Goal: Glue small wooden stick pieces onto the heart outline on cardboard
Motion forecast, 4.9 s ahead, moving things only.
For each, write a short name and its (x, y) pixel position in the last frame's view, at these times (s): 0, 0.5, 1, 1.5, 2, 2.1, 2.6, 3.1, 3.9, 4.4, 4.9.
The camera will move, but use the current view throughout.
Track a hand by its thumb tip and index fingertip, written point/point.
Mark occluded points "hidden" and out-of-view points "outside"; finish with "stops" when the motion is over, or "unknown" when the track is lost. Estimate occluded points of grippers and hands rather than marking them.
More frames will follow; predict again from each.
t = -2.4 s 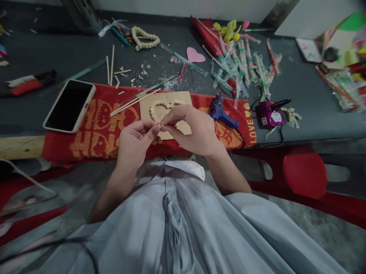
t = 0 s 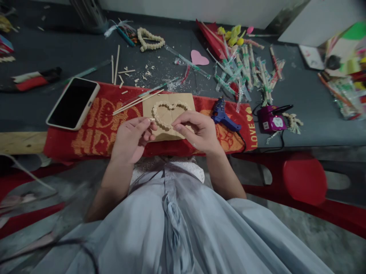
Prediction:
small cluster of glued wooden stick pieces: (153, 120) (155, 121) (157, 125) (161, 130) (173, 141) (173, 142) (170, 139) (173, 135) (171, 136) stops
left hand: (156, 117)/(152, 123) (157, 118)/(154, 126) (158, 125)/(158, 128) (163, 131)/(159, 132) (179, 148)/(170, 145) (180, 148)/(170, 145) (177, 143)/(167, 142) (158, 121)/(156, 128) (169, 138)/(172, 140) (127, 110)/(123, 121) (168, 139)/(158, 139)
right hand: (173, 127)/(171, 128) (161, 128)/(161, 121) (181, 117)/(177, 122) (192, 142)/(187, 145) (173, 148)/(167, 142) (173, 148)/(167, 143) (169, 143)/(168, 140) (170, 137)/(170, 135) (168, 139)/(166, 138) (170, 136)/(168, 134) (169, 136)/(167, 134)

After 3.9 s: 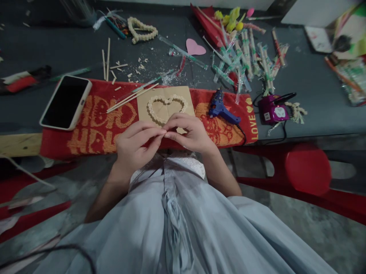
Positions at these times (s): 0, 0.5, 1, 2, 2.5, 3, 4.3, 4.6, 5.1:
blue hot glue gun: (220, 109) (220, 109) (220, 109) (220, 109) (220, 108) hidden (219, 126) stops
small cluster of glued wooden stick pieces: (165, 132) (165, 129) (163, 130) (163, 132) (175, 132) (173, 125) (169, 119) stops
left hand: (163, 134)/(166, 136) (115, 107)/(113, 119) (162, 136)/(153, 136) (166, 133)/(161, 134) (180, 134)/(173, 133) (174, 127)/(173, 130) (174, 120)/(167, 122) (173, 118)/(165, 122) (171, 121)/(165, 123)
right hand: (162, 136)/(161, 134) (164, 132)/(162, 130) (162, 132)/(161, 131) (177, 131)/(176, 123) (219, 118)/(224, 106) unknown

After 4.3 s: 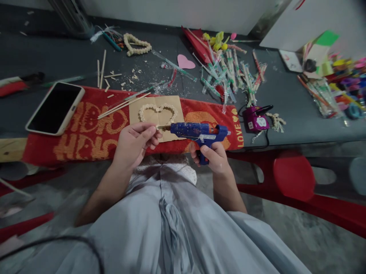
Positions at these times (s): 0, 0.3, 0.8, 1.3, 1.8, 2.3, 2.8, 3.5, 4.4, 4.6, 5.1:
blue hot glue gun: (201, 134) (200, 134) (200, 134) (215, 109) hidden hidden hidden (207, 115) stops
small cluster of glued wooden stick pieces: (157, 127) (156, 128) (155, 128) (148, 127) (134, 123) (120, 123) (118, 120) (128, 124) (143, 130) stops
tiny cut wooden stick piece: hidden hidden hidden hidden hidden hidden (141, 95) (137, 124) (146, 131) (147, 131) hidden
left hand: (161, 128)/(155, 129) (161, 126)/(154, 130) (159, 128)/(154, 130) (153, 127)/(147, 128) (135, 125)/(133, 127) (120, 123)/(122, 126) (119, 120)/(119, 122) (128, 124)/(127, 124) (147, 129)/(141, 131) stops
right hand: (199, 147)/(192, 155) (198, 147)/(192, 156) (199, 147)/(192, 154) (212, 120)/(215, 115) (180, 99)/(179, 101) (148, 97)/(148, 101) (144, 96)/(143, 99) (142, 122)/(135, 119) (149, 130)/(150, 128) (149, 131)/(149, 128) (148, 130)/(149, 132)

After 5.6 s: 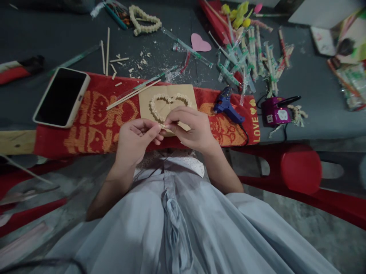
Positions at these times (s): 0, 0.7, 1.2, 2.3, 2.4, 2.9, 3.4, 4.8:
left hand: (166, 125)/(158, 129) (163, 130)/(159, 125) (162, 133)/(160, 129) (167, 127)/(161, 129) (169, 128)/(161, 130) (160, 125)/(157, 131) (166, 133)/(161, 143) (164, 132)/(156, 128)
right hand: (166, 123)/(165, 128) (164, 132)/(165, 129) (165, 133)/(164, 133) (162, 134)/(165, 121) (163, 134)/(166, 120) (167, 132)/(174, 118) (164, 135)/(173, 121) (183, 130)/(190, 128)

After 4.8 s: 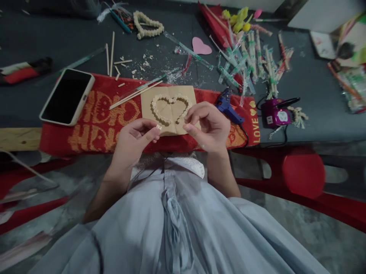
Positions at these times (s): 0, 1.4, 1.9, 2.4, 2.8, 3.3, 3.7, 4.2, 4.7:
blue hot glue gun: (226, 107) (226, 107) (226, 107) (226, 107) (226, 107) (226, 107) (225, 106) (224, 104) (270, 95)
small cluster of glued wooden stick pieces: (159, 127) (182, 129) (179, 131) (177, 132) (176, 131) (174, 131) (172, 129) (178, 126) (180, 122)
left hand: (164, 129)/(156, 127) (189, 130)/(178, 131) (184, 135)/(175, 133) (183, 136)/(175, 134) (182, 136)/(174, 134) (179, 137)/(170, 134) (176, 135)/(169, 132) (180, 130)/(173, 128) (183, 125)/(175, 124)
right hand: (182, 127)/(190, 126) (182, 131)/(178, 127) (179, 137)/(173, 131) (178, 136)/(171, 131) (177, 137)/(173, 129) (183, 134)/(178, 130) (227, 114)/(233, 106) (223, 112)/(231, 102) (261, 102)/(250, 106)

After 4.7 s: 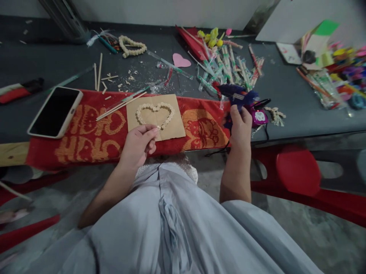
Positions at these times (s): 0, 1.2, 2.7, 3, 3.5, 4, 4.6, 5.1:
blue hot glue gun: (239, 99) (192, 131) (199, 111) (187, 111) stops
small cluster of glued wooden stick pieces: (158, 128) (153, 129) (137, 124) (127, 122) (124, 125) (123, 126) (124, 126) (120, 122)
left hand: (161, 131)/(155, 130) (156, 131)/(149, 129) (138, 126)/(134, 125) (129, 125)/(126, 124) (122, 127)/(124, 128) (121, 127)/(124, 128) (121, 127)/(125, 128) (118, 123)/(121, 125)
right hand: (232, 105)/(226, 110) (192, 142)/(191, 153) (206, 119)/(209, 110) (190, 101)/(190, 99) (127, 88)/(129, 93) (125, 89)/(128, 94) (126, 90)/(128, 94) (127, 89)/(123, 91)

